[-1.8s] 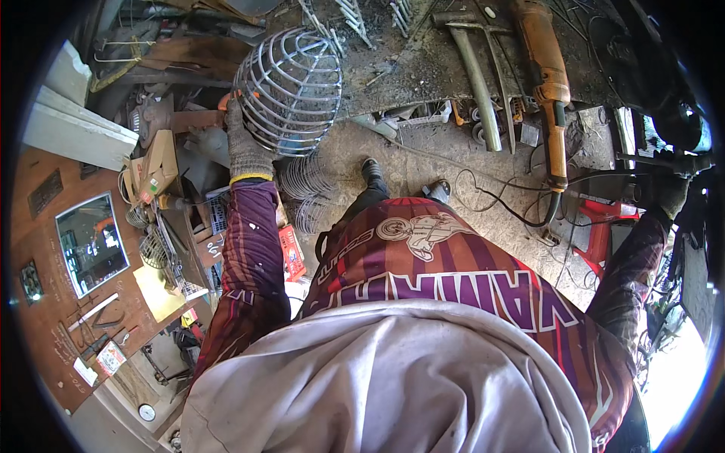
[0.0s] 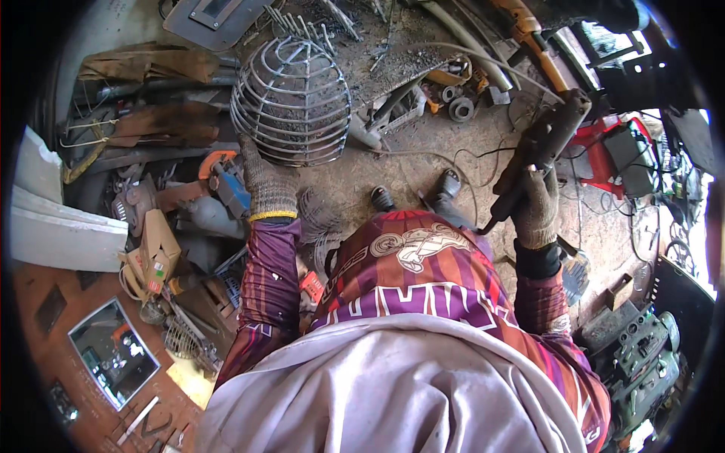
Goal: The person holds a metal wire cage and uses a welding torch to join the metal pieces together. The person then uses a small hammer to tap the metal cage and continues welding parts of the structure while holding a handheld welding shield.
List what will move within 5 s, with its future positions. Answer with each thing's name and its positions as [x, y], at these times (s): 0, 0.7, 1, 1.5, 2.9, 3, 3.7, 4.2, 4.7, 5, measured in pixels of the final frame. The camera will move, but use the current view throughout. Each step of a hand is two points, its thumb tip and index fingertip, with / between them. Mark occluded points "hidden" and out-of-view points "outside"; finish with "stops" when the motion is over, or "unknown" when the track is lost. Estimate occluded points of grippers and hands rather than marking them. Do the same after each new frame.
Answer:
welding electrode holder with rod: [544, 147] [523, 149] [525, 158] [522, 156] [525, 159] [526, 158] [530, 159] [528, 164] [523, 148] [527, 157]
right hand: [530, 166]/[522, 145] [493, 168]/[494, 150] [491, 178]/[493, 160] [488, 176]/[489, 158] [483, 180]/[491, 158] [484, 180]/[492, 157] [490, 178]/[498, 154] [483, 184]/[493, 162] [487, 176]/[491, 157] [492, 186]/[499, 160]

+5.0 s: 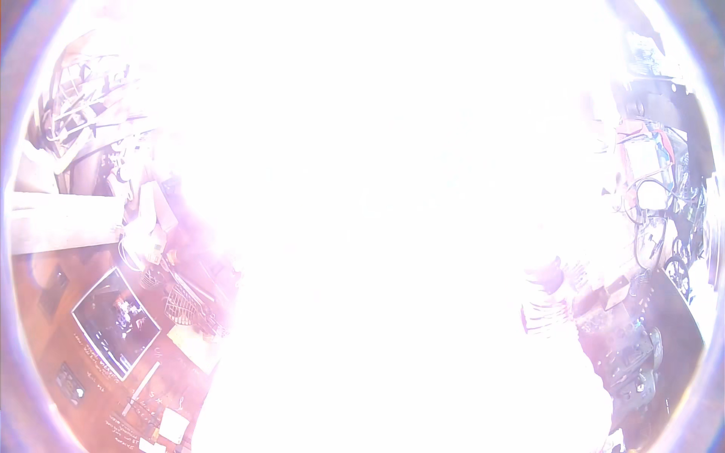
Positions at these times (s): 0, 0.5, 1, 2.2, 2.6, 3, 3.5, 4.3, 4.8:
welding electrode holder with rod: [558, 176] [561, 191] [558, 184] [562, 183] [559, 181] [556, 180] [562, 196] [555, 185] [550, 183]
right hand: [514, 201]/[526, 170] [497, 201]/[517, 175] [499, 196]/[517, 167] [510, 195]/[524, 166] [504, 194]/[521, 168] [502, 195]/[520, 165] [521, 194]/[527, 166] [501, 196]/[519, 169] [503, 195]/[519, 168]

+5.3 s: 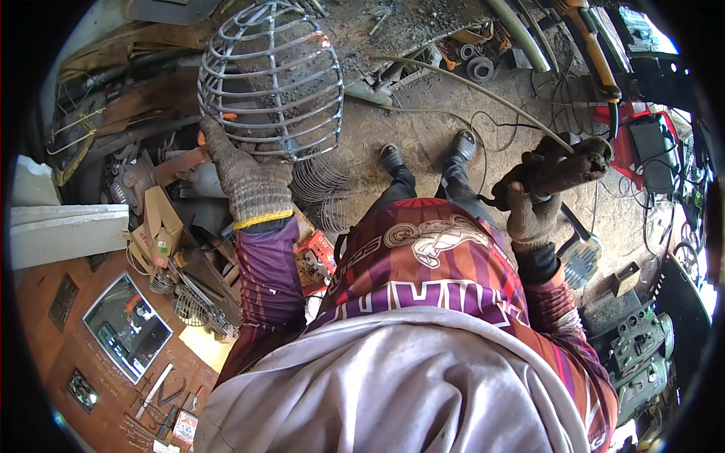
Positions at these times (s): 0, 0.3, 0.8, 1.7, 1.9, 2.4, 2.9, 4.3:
left hand: [207, 116]/[235, 104] [217, 123]/[239, 109] [216, 122]/[240, 106] [176, 120]/[193, 112] [175, 118]/[193, 108] [173, 111]/[192, 99] stops
right hand: [511, 183]/[522, 157] [505, 182]/[518, 155] [503, 180]/[518, 151] [497, 178]/[506, 154] [496, 176]/[504, 157] [493, 176]/[506, 149] [489, 176]/[505, 144] [494, 175]/[504, 153]

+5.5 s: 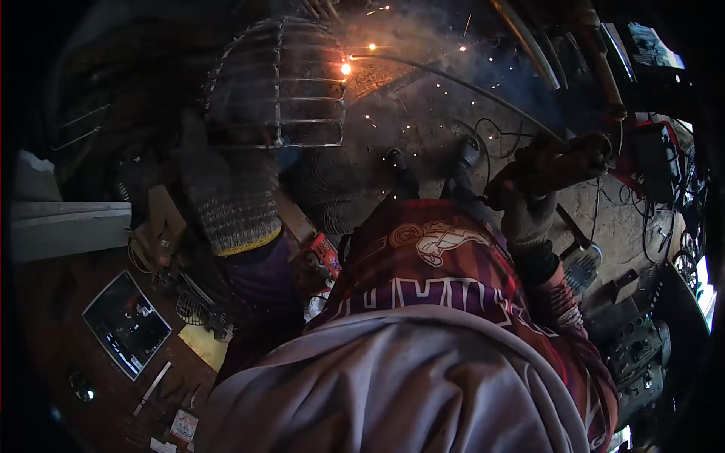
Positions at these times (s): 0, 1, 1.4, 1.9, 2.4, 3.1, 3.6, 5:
domed metal wire cage: [279, 84] [275, 86] [278, 86] [276, 87] [275, 99] [260, 102] [264, 97] [265, 96]
welding electrode holder with rod: [556, 168] [548, 169] [561, 173] [558, 172] [555, 177] [558, 188] [569, 189] [570, 183]
left hand: [184, 117]/[212, 109] [182, 126]/[209, 117] [185, 120]/[209, 106] [188, 125]/[210, 105] [196, 135]/[220, 136] [185, 146]/[204, 151] [184, 158]/[206, 117] [183, 166]/[202, 122]
right hand: [506, 184]/[520, 156] [500, 184]/[513, 154] [510, 185]/[519, 157] [508, 189]/[517, 157] [505, 197]/[516, 164] [511, 203]/[521, 171] [529, 199]/[536, 169] [532, 195]/[537, 166]

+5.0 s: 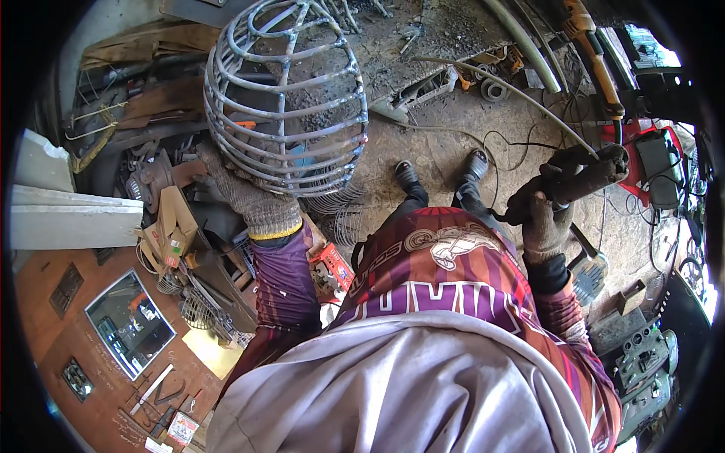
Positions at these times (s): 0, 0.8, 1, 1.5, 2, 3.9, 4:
domed metal wire cage: [287, 96] [296, 102] [299, 103] stops
welding electrode holder with rod: [574, 181] [570, 182] [562, 174] [541, 156] stops
left hand: [203, 158]/[224, 117] [230, 145]/[255, 117] [236, 142]/[262, 115] [243, 138]/[273, 114] stops
right hand: [538, 193]/[542, 167] [527, 196]/[533, 169] [520, 190]/[526, 163] [501, 179]/[506, 154] [495, 177]/[500, 154] [499, 173]/[507, 147] [499, 173]/[508, 147]

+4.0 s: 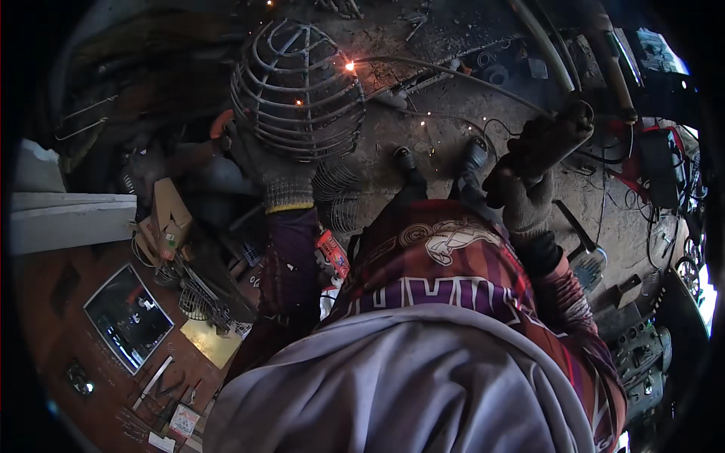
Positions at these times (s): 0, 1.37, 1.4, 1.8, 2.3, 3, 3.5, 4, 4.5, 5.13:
welding electrode holder with rod: [545, 149] [556, 155] [556, 155] [554, 153] [565, 157] [564, 162] [540, 141] [530, 132] stops
right hand: [506, 169]/[515, 142] [511, 170]/[522, 145] [511, 171]/[522, 145] [511, 170]/[521, 143] [528, 171]/[534, 146] [521, 176]/[530, 150] [498, 161]/[508, 135] [487, 152]/[500, 128] stops

